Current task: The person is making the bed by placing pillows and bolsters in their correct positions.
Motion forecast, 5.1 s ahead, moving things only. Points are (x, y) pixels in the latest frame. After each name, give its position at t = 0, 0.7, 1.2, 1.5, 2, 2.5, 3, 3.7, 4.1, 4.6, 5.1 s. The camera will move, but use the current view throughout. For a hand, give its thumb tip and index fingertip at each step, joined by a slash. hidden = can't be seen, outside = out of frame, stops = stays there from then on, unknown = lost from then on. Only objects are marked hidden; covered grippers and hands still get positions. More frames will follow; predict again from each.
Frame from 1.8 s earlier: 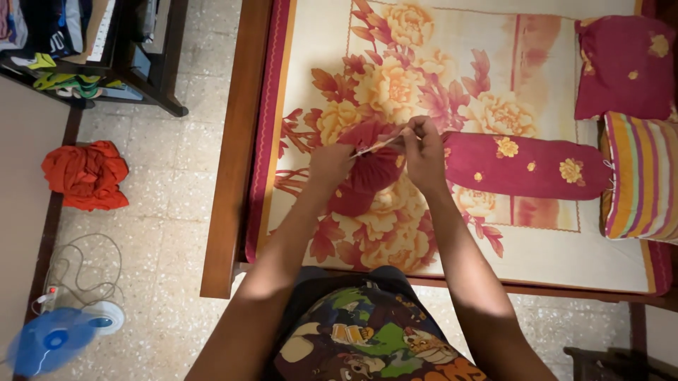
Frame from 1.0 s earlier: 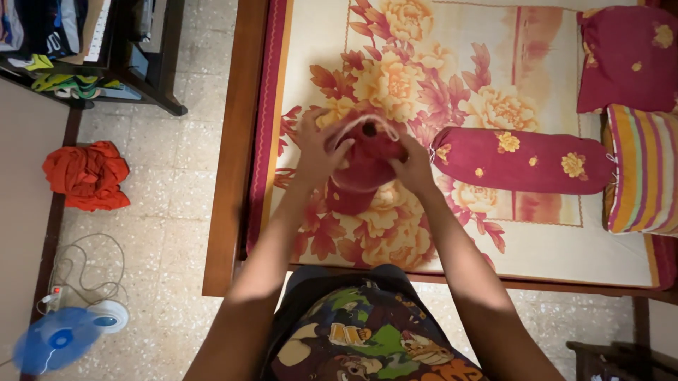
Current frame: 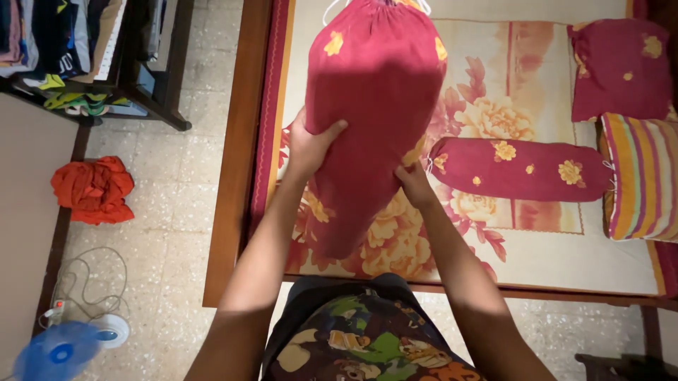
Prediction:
red bolster with yellow flowers: (368, 132) (366, 133) (358, 149) (344, 161) (321, 175) (289, 206) (238, 284) outside outside outside outside
left hand: (344, 123)/(331, 104) (340, 159)/(316, 143) (334, 155)/(324, 146) (329, 169)/(305, 153) (302, 185)/(282, 172) (271, 223)/(249, 214) (225, 314)/(201, 312) outside outside outside outside
right hand: (396, 168)/(394, 153) (418, 146)/(405, 145) (390, 160)/(399, 143) (378, 156)/(385, 136) (353, 165)/(356, 148) (317, 186)/(317, 168) (258, 254)/(249, 231) (201, 366)/(183, 351) outside/(150, 371) outside outside

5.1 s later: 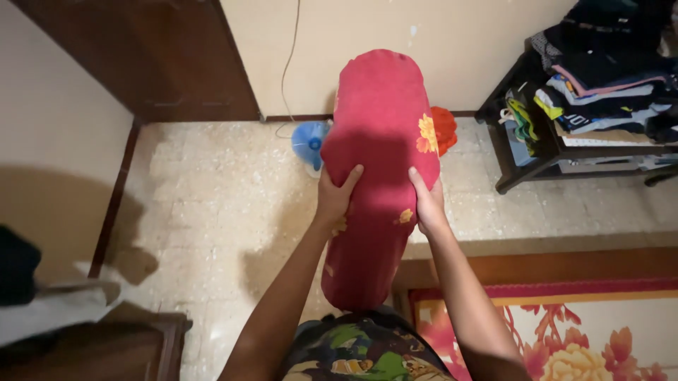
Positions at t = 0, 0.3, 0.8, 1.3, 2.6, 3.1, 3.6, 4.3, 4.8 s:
red bolster with yellow flowers: (376, 178) (387, 138) (417, 98) (461, 95) (556, 131) (646, 143) outside outside outside
left hand: (359, 167)/(345, 155) (370, 124)/(356, 117) (404, 83)/(395, 77) (451, 77)/(449, 69) (555, 109)/(557, 108) (647, 118)/(643, 113) outside outside outside
right hand: (413, 170)/(410, 159) (421, 132)/(418, 124) (450, 99)/(454, 96) (491, 106)/(494, 110) (581, 149)/(583, 161) (677, 166)/(674, 178) outside outside outside

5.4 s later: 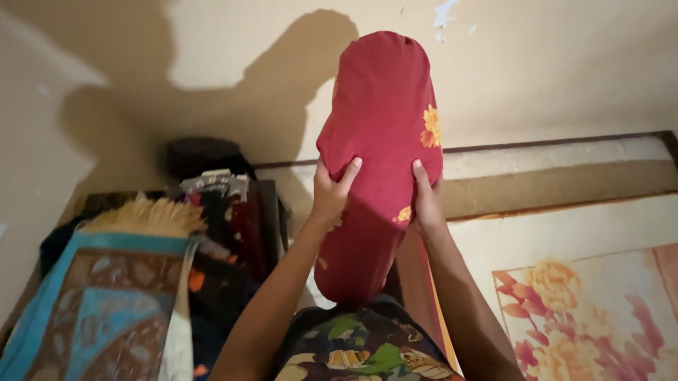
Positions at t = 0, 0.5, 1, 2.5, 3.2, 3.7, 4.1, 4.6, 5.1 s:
red bolster with yellow flowers: (376, 167) (395, 103) (431, 77) (513, 65) (580, 72) (667, 70) outside outside outside
left hand: (357, 159)/(347, 143) (379, 87)/(373, 76) (419, 54)/(414, 50) (512, 37)/(514, 39) (585, 45)/(585, 47) outside/(671, 46) outside outside outside
right hand: (418, 162)/(417, 150) (433, 105)/(436, 104) (467, 84)/(471, 88) (536, 81)/(540, 99) (608, 88)/(609, 104) outside outside outside outside

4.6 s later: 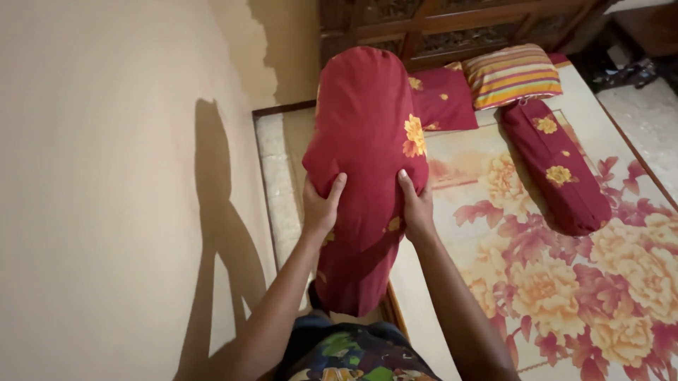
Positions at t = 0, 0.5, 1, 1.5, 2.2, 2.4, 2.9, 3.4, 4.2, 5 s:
red bolster with yellow flowers: (363, 180) (381, 119) (411, 87) (427, 69) (477, 85) (488, 83) (506, 84) (518, 91) (509, 103) (497, 156)
left hand: (343, 175)/(328, 162) (362, 107)/(356, 103) (396, 71)/(391, 66) (417, 48)/(418, 49) (469, 61)/(472, 57) (484, 61)/(488, 57) (504, 59)/(504, 59) (515, 74)/(516, 79) (501, 91)/(494, 87) (470, 145)/(461, 142)
right hand: (403, 172)/(405, 166) (418, 119)/(422, 119) (444, 92)/(450, 96) (454, 81)/(460, 90) (500, 99)/(510, 111) (510, 99)/(522, 113) (527, 99)/(535, 114) (559, 92)/(568, 108) (493, 134)/(537, 129) (497, 181)/(504, 167)

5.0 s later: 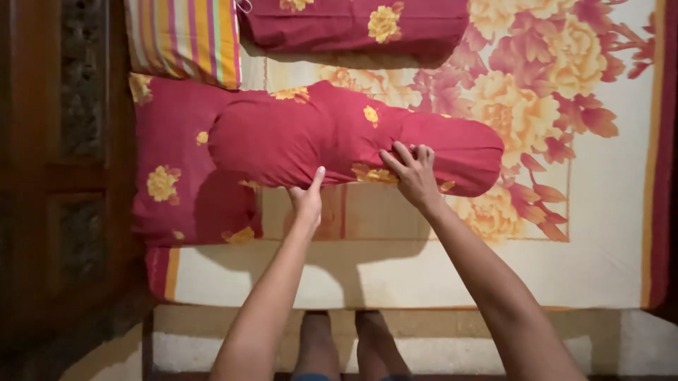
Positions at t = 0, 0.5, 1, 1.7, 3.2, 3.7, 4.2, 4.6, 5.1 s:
left hand: (320, 169)/(304, 168) (324, 166)/(311, 175) (362, 171)/(357, 168) (433, 157)/(434, 139) (367, 146)/(365, 126) (333, 150)/(329, 129) (291, 145)/(276, 122) (273, 146)/(235, 139) (266, 150)/(237, 140)
right hand: (398, 168)/(383, 152) (378, 161)/(368, 148) (386, 164)/(394, 147) (447, 150)/(452, 148) (381, 145)/(390, 119) (339, 143)/(347, 119) (301, 146)/(306, 123) (284, 152)/(293, 137) (281, 158)/(285, 142)

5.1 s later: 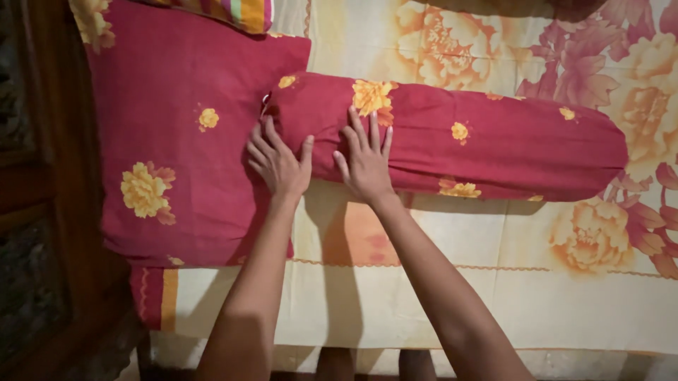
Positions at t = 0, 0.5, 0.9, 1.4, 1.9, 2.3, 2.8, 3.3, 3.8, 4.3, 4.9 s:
left hand: (314, 140)/(268, 120) (335, 146)/(328, 109) (361, 185)/(352, 150) outside outside outside outside outside outside outside outside
right hand: (335, 154)/(344, 128) (346, 158)/(357, 122) (404, 188)/(420, 149) outside outside outside outside outside outside outside outside

